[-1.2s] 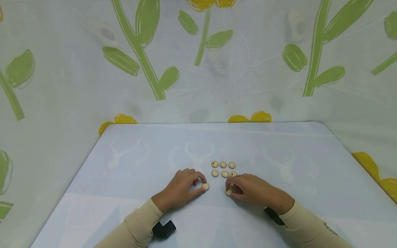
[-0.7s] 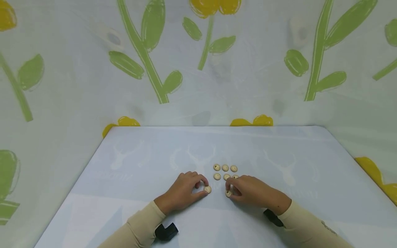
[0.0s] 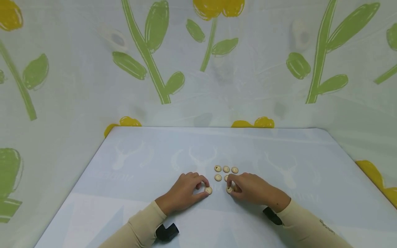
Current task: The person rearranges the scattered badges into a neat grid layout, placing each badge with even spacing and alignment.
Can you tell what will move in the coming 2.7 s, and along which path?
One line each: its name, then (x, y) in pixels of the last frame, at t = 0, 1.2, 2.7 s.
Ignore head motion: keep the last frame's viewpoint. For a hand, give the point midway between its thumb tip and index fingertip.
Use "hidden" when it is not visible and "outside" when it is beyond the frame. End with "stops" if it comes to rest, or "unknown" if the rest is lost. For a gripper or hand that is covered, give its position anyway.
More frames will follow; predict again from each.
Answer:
round cream badge: (208, 190) (208, 190) (219, 188)
left hand: (208, 192) (208, 191) (219, 188)

